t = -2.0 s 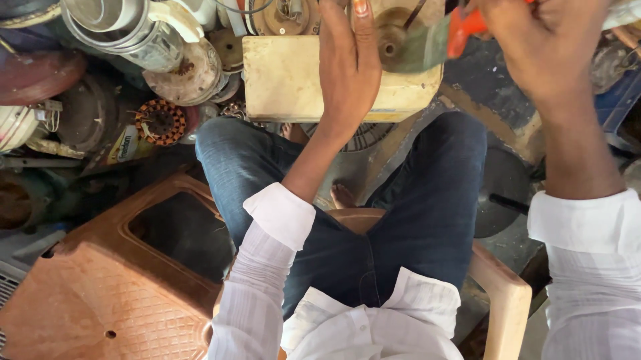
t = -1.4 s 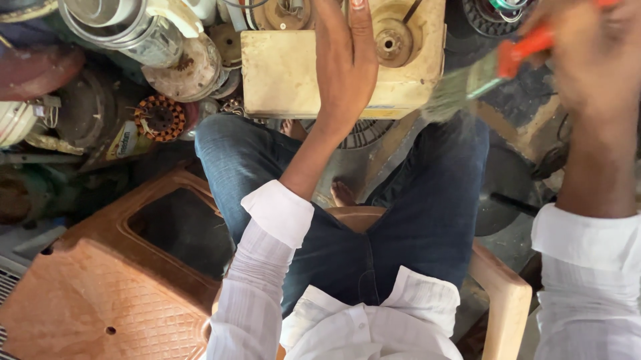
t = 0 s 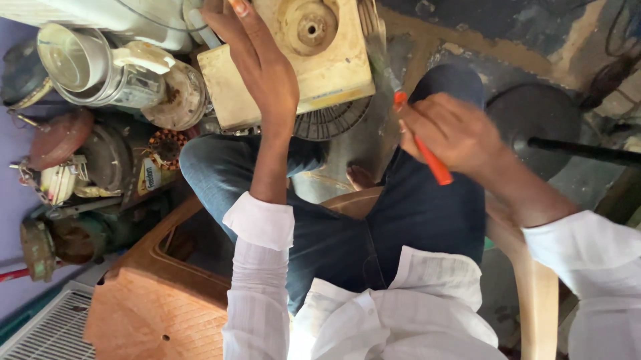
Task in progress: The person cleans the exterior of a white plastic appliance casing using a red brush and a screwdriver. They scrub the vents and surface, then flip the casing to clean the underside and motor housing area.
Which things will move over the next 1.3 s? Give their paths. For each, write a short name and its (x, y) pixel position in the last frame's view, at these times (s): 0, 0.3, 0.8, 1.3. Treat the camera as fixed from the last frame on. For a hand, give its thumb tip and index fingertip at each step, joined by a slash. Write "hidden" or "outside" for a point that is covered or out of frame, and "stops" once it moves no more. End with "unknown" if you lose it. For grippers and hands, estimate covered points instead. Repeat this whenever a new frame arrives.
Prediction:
red-handled paintbrush: (403, 105) (402, 122) (405, 126) (431, 90)
right hand: (405, 118)/(400, 105) (402, 135)/(399, 122) (405, 141)/(406, 127) (434, 107)/(437, 96)

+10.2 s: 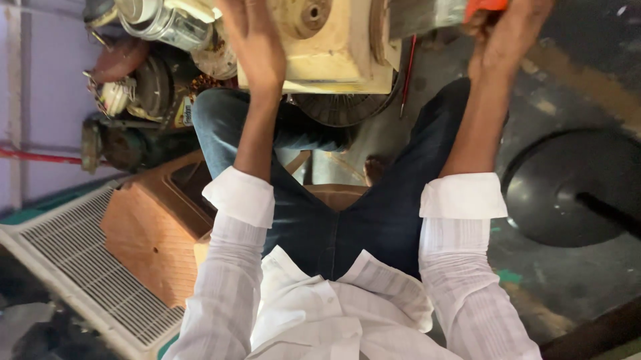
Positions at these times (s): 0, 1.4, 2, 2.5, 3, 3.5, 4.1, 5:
cream plastic appliance casing: (325, 38) hidden hidden (304, 59) (291, 55) (300, 55) (312, 55) (300, 45)
red-handled paintbrush: (476, 8) (349, 137) (389, 134) (422, 131) (445, 73) (435, 75) (371, 125) (347, 119)
right hand: outside (342, 154)/(344, 149) (377, 149)/(385, 142) (412, 145)/(415, 138) (491, 87)/(458, 91) (464, 64)/(453, 79) (366, 122)/(378, 124) (341, 127)/(336, 111)

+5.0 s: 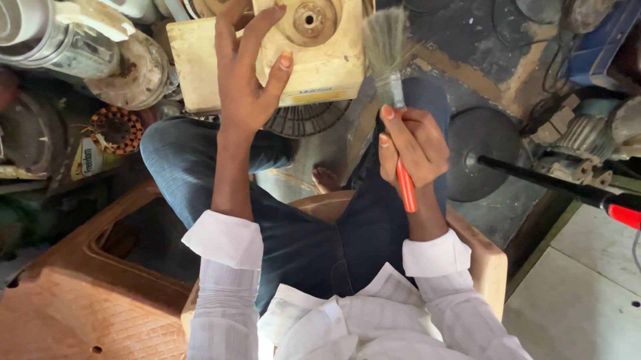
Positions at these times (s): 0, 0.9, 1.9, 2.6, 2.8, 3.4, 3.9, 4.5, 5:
cream plastic appliance casing: (309, 45) (311, 39) (305, 26) (307, 26) (302, 25) (300, 31) (303, 37) (316, 31) (314, 53)
red-handled paintbrush: (398, 112) (387, 110) (420, 82) (418, 80) (415, 70) (415, 69) (397, 81) (422, 79) (423, 86)
left hand: (290, 54)/(275, 19) (288, 50)/(277, 13) (282, 41)/outside (286, 44)/(271, 2) (285, 44)/(270, 2) (288, 48)/(273, 5) (287, 43)/outside (282, 33)/outside (266, 28)/(252, 8)
right hand: (384, 123)/(388, 106) (380, 120)/(382, 109) (449, 65)/(428, 66) (444, 61)/(421, 65) (451, 58)/(426, 65) (452, 59)/(425, 64) (416, 68)/(402, 78) (451, 69)/(436, 77) (452, 74)/(430, 78)

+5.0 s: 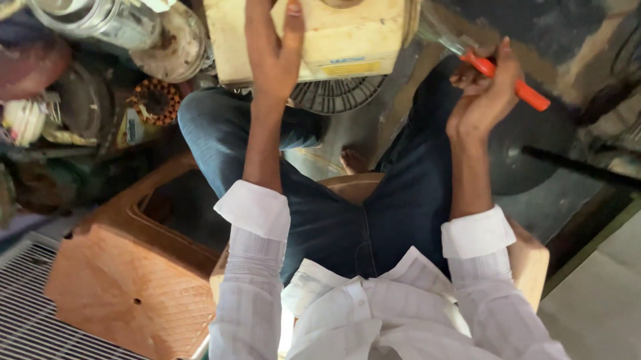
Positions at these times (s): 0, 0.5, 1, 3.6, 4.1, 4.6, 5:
cream plastic appliance casing: (346, 30) (345, 6) outside (306, 9) outside (327, 20) (339, 8)
red-handled paintbrush: (476, 62) (468, 36) (461, 13) hidden hidden hidden outside
left hand: (295, 7)/outside outside outside outside outside outside (268, 8)/outside
right hand: (513, 47)/(486, 51) (511, 18)/(494, 30) outside/(496, 10) unknown

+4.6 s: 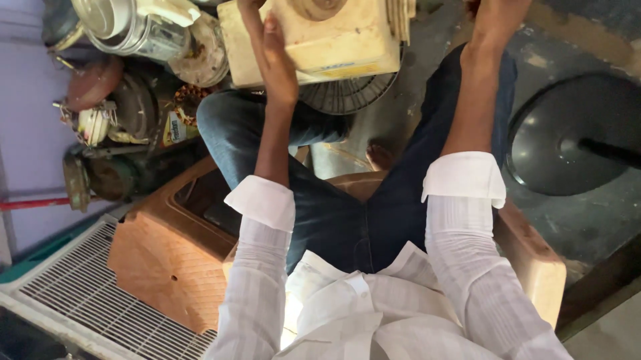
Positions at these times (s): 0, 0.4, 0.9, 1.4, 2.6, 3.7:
cream plastic appliance casing: (333, 35) (335, 30) (334, 21) (349, 1) outside (315, 37)
red-handled paintbrush: hidden outside (440, 5) outside hidden (403, 105)
red T-handle screwdriver: (417, 43) (417, 43) (417, 43) (417, 43) outside hidden
left hand: (268, 24)/outside (268, 42)/outside (269, 36)/outside (322, 36)/outside (371, 37)/outside (302, 33)/(274, 42)
right hand: outside outside outside (414, 21)/(428, 17) (417, 11)/(425, 19) outside/(418, 12)

